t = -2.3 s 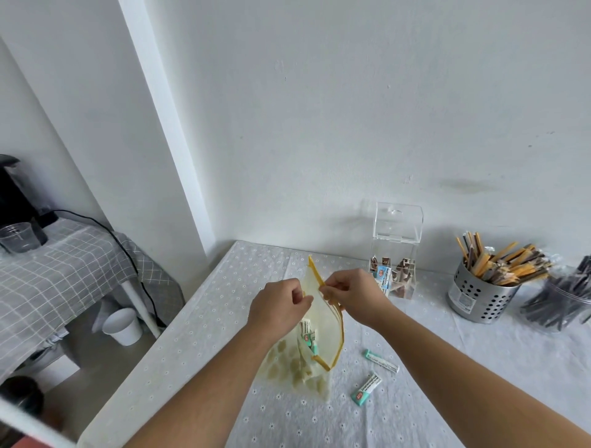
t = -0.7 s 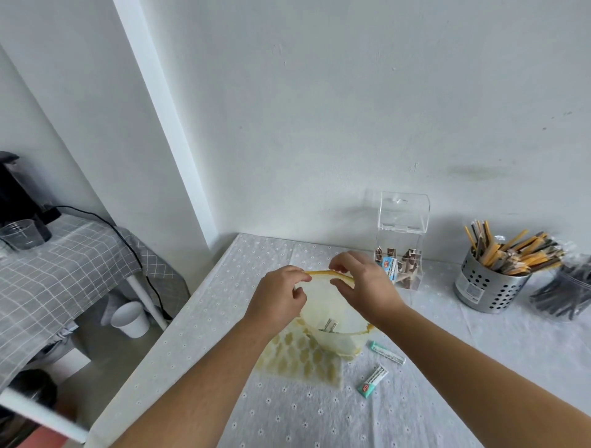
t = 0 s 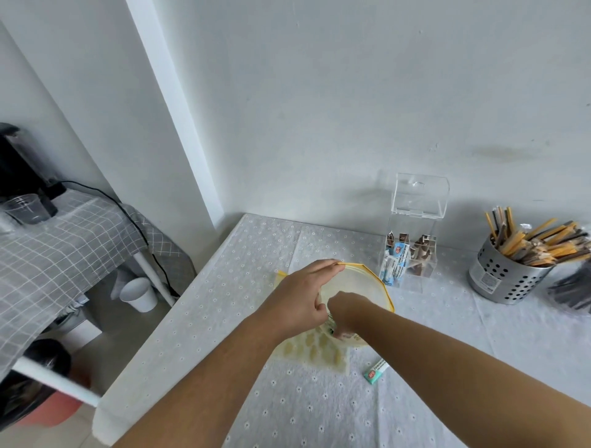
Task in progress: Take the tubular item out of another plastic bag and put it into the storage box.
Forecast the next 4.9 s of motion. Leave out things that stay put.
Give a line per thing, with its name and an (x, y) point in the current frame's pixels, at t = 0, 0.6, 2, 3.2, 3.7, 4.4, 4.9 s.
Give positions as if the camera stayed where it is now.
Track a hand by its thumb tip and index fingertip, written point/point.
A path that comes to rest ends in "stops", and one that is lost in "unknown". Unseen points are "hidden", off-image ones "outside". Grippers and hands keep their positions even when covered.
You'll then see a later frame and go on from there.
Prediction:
translucent yellow zip bag: (356, 294) (350, 296) (365, 297) (364, 274) (359, 283) (355, 284) (352, 285)
bunch of green and white sachets: hidden (337, 319) (350, 308) (416, 265) hidden hidden hidden
left hand: (321, 304)/(347, 265) (315, 295)/(340, 257) (333, 283)/(357, 247) (338, 260)/(361, 228) (337, 278)/(356, 232) (325, 300)/(349, 251) (323, 299)/(346, 250)
right hand: (337, 333)/(343, 320) (334, 300)/(334, 307) (344, 300)/(340, 300) (428, 243)/(421, 242) (362, 277)/(352, 270) (339, 312)/(339, 303) (334, 302)/(333, 297)

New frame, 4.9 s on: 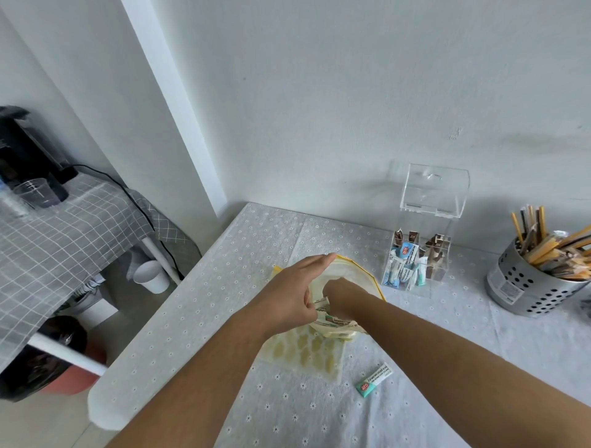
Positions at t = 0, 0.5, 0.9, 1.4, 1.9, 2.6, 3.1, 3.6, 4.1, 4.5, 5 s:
translucent yellow zip bag: (344, 294) (342, 292) (351, 286) (357, 279) (356, 279) (351, 296) (347, 294) (347, 293) (348, 292) (339, 296) (360, 290)
bunch of green and white sachets: (323, 306) (322, 306) (365, 254) (439, 251) (431, 262) hidden hidden hidden hidden hidden hidden
bunch of green and white sachets: hidden hidden hidden hidden hidden hidden hidden (328, 314) (328, 315) (335, 288) (343, 316)
left hand: (311, 307)/(339, 254) (309, 301)/(338, 250) (320, 274)/(346, 228) (329, 268)/(361, 226) (330, 267)/(358, 226) (321, 307)/(350, 253) (313, 314)/(342, 260) (313, 311)/(341, 257) (315, 311)/(342, 257) (313, 292)/(338, 241) (325, 299)/(359, 250)
right hand: (329, 306)/(329, 300) (326, 298)/(321, 298) (378, 246)/(380, 250) (438, 235)/(441, 239) (436, 245)/(431, 241) (338, 314)/(341, 304) (337, 321)/(338, 315) (332, 312)/(333, 305) (332, 307)/(335, 313) (347, 281)/(337, 281) (352, 301)/(350, 306)

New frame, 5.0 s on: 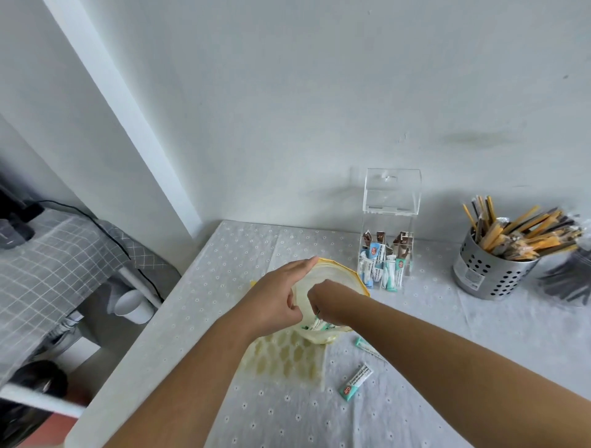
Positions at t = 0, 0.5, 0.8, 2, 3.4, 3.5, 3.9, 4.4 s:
translucent yellow zip bag: (327, 296) (324, 295) (319, 297) (310, 301) (317, 288) stops
bunch of green and white sachets: (319, 322) (311, 328) (307, 319) (299, 312) (401, 271) (400, 271) (400, 272) hidden
left hand: (295, 308)/(322, 257) (291, 315)/(317, 262) (289, 313)/(314, 260) (282, 302)/(304, 249) (289, 283)/(309, 237) (290, 283)/(310, 236) (291, 285)/(313, 239) (290, 283)/(305, 234)
right hand: (326, 307)/(324, 312) (319, 326)/(319, 317) (311, 325)/(316, 326) (295, 319)/(299, 311) (394, 259)/(393, 253) (396, 259)/(394, 255) (403, 254)/(401, 255) (346, 252)/(341, 248)

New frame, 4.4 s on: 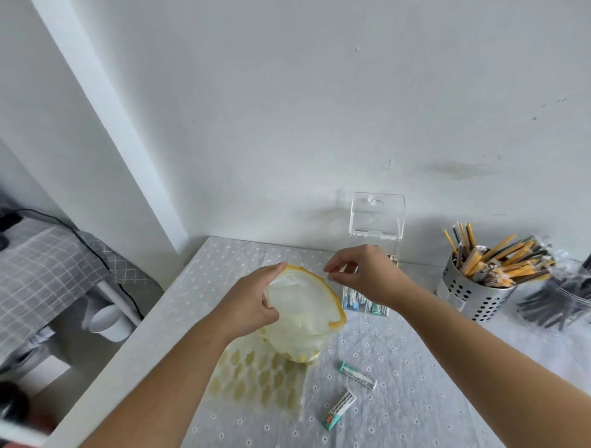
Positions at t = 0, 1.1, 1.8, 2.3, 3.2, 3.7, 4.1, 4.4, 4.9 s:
translucent yellow zip bag: (301, 312) (274, 309) (267, 312) (267, 309) (284, 309) (288, 303) (292, 301) stops
bunch of green and white sachets: hidden (265, 333) (263, 320) (270, 314) (299, 286) (371, 247) (385, 281) (384, 291) (382, 295)
left hand: (273, 307)/(290, 257) (252, 338)/(260, 277) (246, 320)/(253, 299) (249, 315)/(253, 283) (257, 294)/(268, 270) (265, 286)/(274, 266) (267, 285)/(277, 266) stops
right hand: (330, 276)/(325, 272) (273, 340)/(275, 328) (267, 335)/(266, 323) (270, 328)/(267, 317) (296, 285)/(300, 284) (372, 247)/(374, 247) (382, 272)/(383, 268) (382, 281)/(380, 277) (391, 279)/(381, 284)

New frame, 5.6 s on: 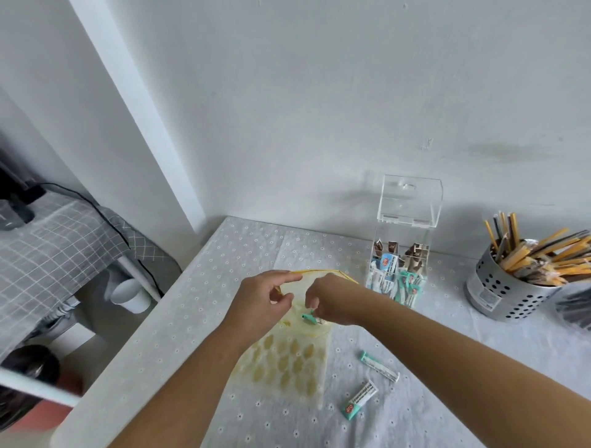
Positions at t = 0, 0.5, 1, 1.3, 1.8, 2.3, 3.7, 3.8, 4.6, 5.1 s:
translucent yellow zip bag: (309, 303) (318, 304) (316, 308) (313, 310) (313, 310) (317, 313) (312, 309) (317, 306) (347, 302) (344, 301)
bunch of green and white sachets: (311, 319) (306, 318) (302, 318) (309, 322) (303, 327) (305, 328) (319, 319) (327, 315) (424, 259) (414, 264)
left hand: (293, 296)/(308, 275) (287, 312)/(298, 279) (289, 313)/(299, 280) (291, 312)/(300, 280) (288, 314)/(298, 281) (292, 316)/(302, 284) (297, 310)/(308, 277) (301, 305)/(313, 273) (325, 293)/(338, 259) (321, 294)/(334, 260)
right hand: (311, 307)/(305, 303) (317, 324)/(315, 313) (311, 318)/(311, 310) (313, 311)/(312, 313) (304, 340)/(294, 317) (309, 327)/(301, 323) (325, 320)/(317, 314) (336, 313)/(328, 307) (437, 248)/(420, 250) (418, 260)/(407, 258)

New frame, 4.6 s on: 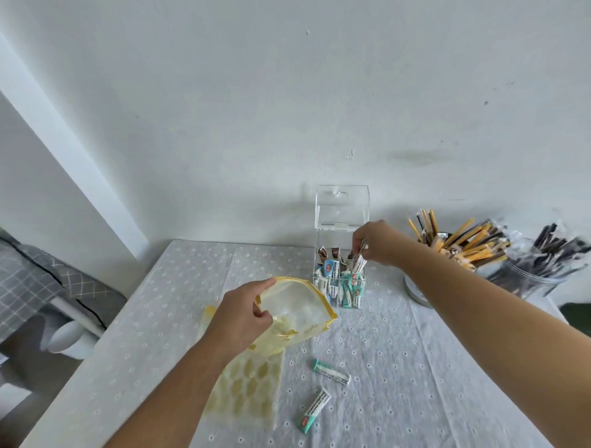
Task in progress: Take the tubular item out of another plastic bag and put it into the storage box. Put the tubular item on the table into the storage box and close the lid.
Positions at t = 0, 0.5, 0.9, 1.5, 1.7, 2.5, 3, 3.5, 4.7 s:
translucent yellow zip bag: (288, 314) (285, 314) (288, 317) (288, 315) (288, 316) (285, 317) (262, 325) (240, 339) (236, 358)
bunch of green and white sachets: (358, 261) (351, 266) (350, 278) (347, 282) (346, 283) (351, 280) hidden hidden hidden
left hand: (266, 308)/(276, 272) (263, 310)/(273, 274) (267, 313)/(277, 277) (265, 313)/(276, 278) (266, 313)/(278, 279) (259, 314)/(271, 278) (224, 302)/(232, 278) (216, 333)/(208, 356) (233, 367)/(236, 330)
right hand: (369, 250)/(355, 253) (355, 262)/(345, 262) (352, 267)/(340, 271) (354, 271)/(350, 266) (355, 272)/(349, 272) (347, 264)/(344, 266) (292, 325)/(292, 312) (277, 318)/(274, 321) (264, 416)/(262, 415)

